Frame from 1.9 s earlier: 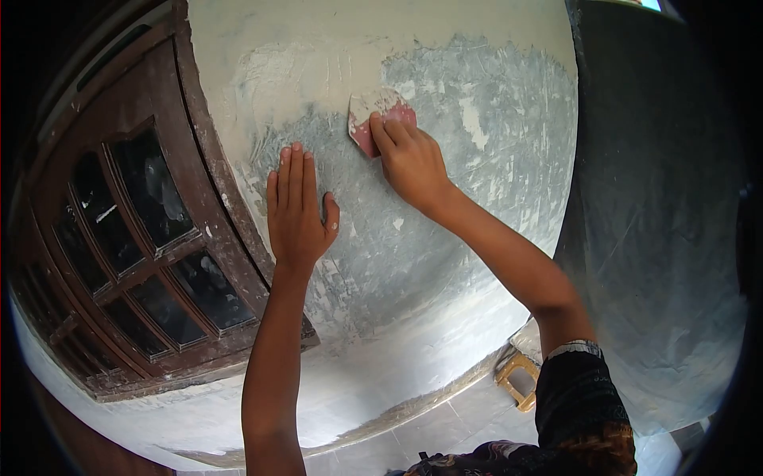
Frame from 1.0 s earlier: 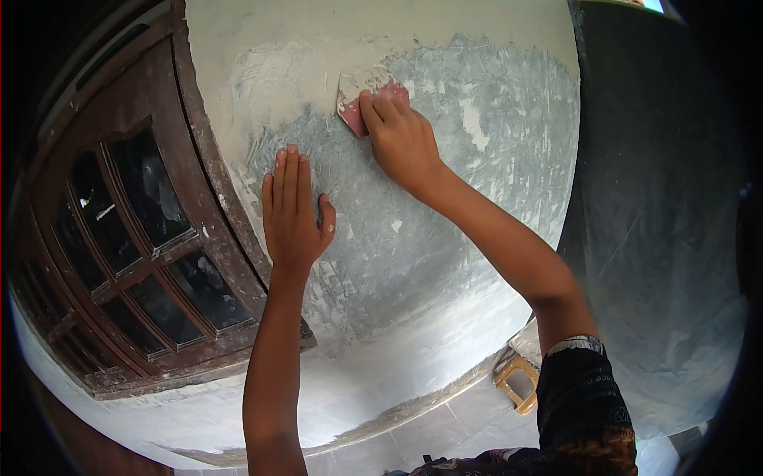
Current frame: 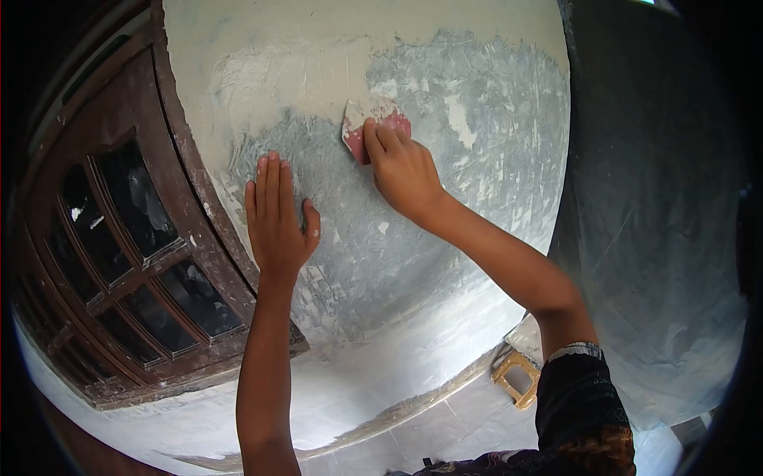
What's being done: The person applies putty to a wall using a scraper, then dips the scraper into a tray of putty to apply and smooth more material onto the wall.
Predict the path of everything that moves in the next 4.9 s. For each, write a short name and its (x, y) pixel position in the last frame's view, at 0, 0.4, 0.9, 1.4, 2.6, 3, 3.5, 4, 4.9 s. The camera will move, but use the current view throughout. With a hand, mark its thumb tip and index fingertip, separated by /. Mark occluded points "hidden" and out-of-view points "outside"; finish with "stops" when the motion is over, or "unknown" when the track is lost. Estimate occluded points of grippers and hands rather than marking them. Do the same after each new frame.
pink putty scraper: (373, 126) (376, 91) (351, 98) (311, 113) (325, 136) (329, 156) (337, 163) (310, 170) (316, 167)
left hand: (300, 202)/(284, 160) (300, 202)/(284, 160) (297, 206)/(283, 166) (288, 215)/(278, 177) stops
right hand: (377, 156)/(369, 126) (381, 123)/(374, 93) (353, 134)/(351, 102) (314, 153)/(310, 117) (342, 162)/(326, 130) (345, 172)/(334, 139) (349, 184)/(342, 149) (326, 191)/(316, 159) (331, 185)/(318, 153)

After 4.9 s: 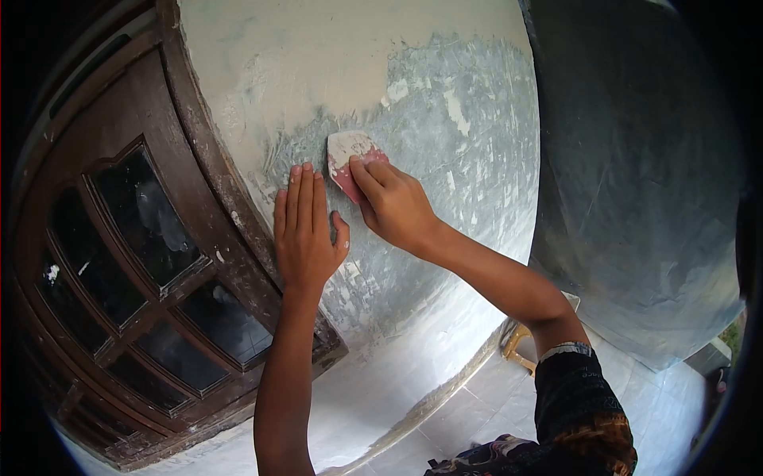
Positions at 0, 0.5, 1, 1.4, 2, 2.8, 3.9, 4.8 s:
pink putty scraper: (354, 161) (365, 161) (382, 160) (363, 141) (347, 169) (392, 103) (393, 163) (399, 129)
right hand: (369, 176)/(356, 147) (378, 176)/(368, 145) (393, 176)/(384, 146) (371, 173)/(360, 139) (362, 194)/(354, 160) (395, 135)/(391, 112) (406, 179)/(394, 151) (408, 159)/(395, 129)

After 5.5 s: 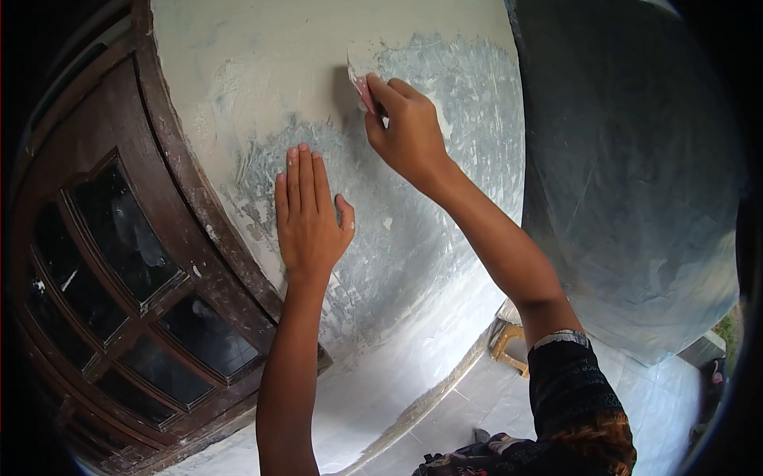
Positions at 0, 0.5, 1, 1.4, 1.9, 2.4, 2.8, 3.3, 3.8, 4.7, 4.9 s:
pink putty scraper: (364, 81) (359, 75) (364, 65) (363, 114) (366, 105) (371, 90) (344, 152) (349, 160) (356, 150) (339, 177) (367, 63)
right hand: (372, 117)/(370, 98) (371, 106)/(365, 89) (373, 99)/(374, 86) (374, 134)/(375, 120) (377, 134)/(375, 113) (379, 123)/(377, 100) (357, 179)/(351, 143) (362, 183)/(355, 148) (370, 165)/(366, 141) (355, 197)/(346, 160) (376, 101)/(373, 84)

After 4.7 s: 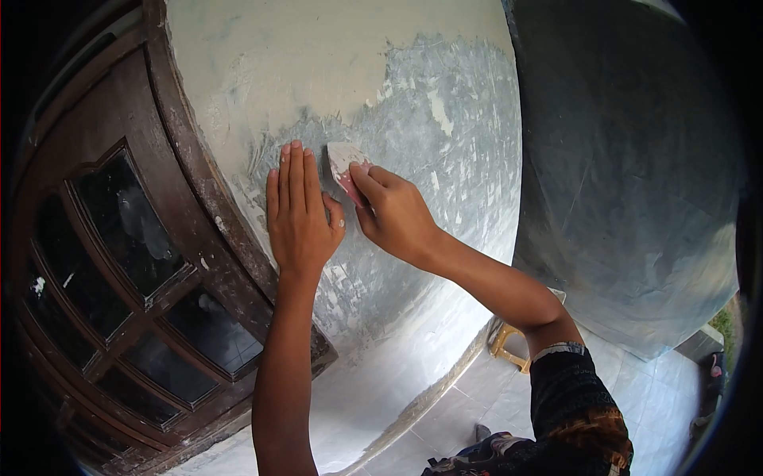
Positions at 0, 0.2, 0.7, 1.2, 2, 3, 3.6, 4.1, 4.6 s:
pink putty scraper: (348, 170) (376, 61) (386, 66) (382, 72) (353, 161) (354, 143) (382, 62) (369, 69) (380, 59)
right hand: (364, 189)/(355, 153) (384, 98)/(382, 82) (390, 98)/(391, 80) (390, 106)/(390, 91) (370, 183)/(363, 154) (369, 157)/(367, 134) (387, 93)/(388, 85) (373, 106)/(374, 91) (388, 94)/(387, 77)

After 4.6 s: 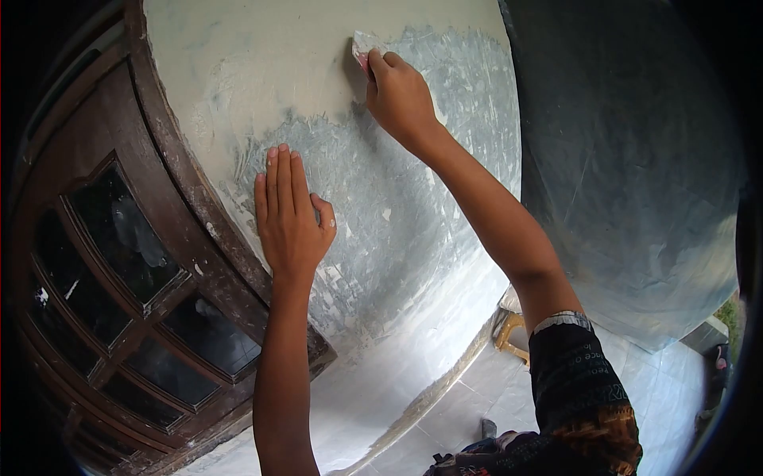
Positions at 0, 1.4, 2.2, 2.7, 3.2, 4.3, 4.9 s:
pink putty scraper: (365, 55) (424, 238) (541, 251) (542, 286) (520, 308) (537, 329) (516, 306)
left hand: (306, 196)/(293, 151) (331, 239)/(319, 201) (508, 244)/(502, 230) unknown
right hand: (375, 90)/(373, 73) (433, 251)/(425, 251) (547, 252)/(542, 253) (542, 290)/(540, 289) (522, 311)/(521, 311) (542, 330)/(541, 330) (523, 307)/(522, 308)

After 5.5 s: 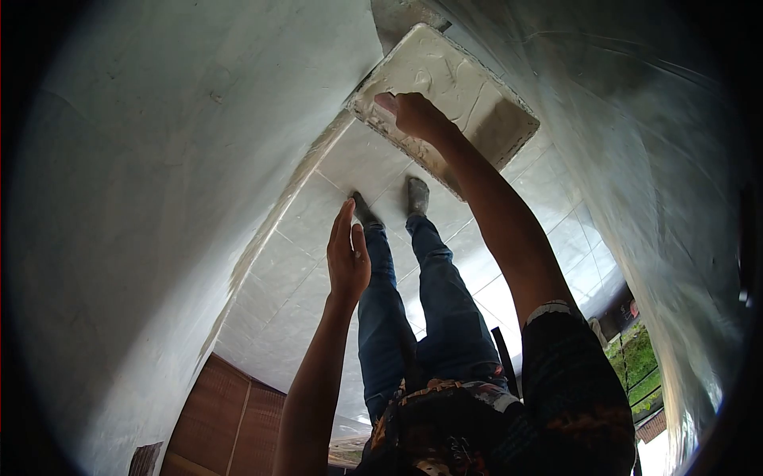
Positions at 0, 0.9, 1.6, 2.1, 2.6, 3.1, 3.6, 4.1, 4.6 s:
pink putty scraper: (386, 105) (388, 105) (381, 100) (397, 116) (346, 267) outside hidden hidden hidden
right hand: (401, 119)/(400, 113) (397, 109)/(398, 100) (392, 105)/(389, 95) (401, 119)/(394, 107) (375, 279)/(347, 227) outside unknown

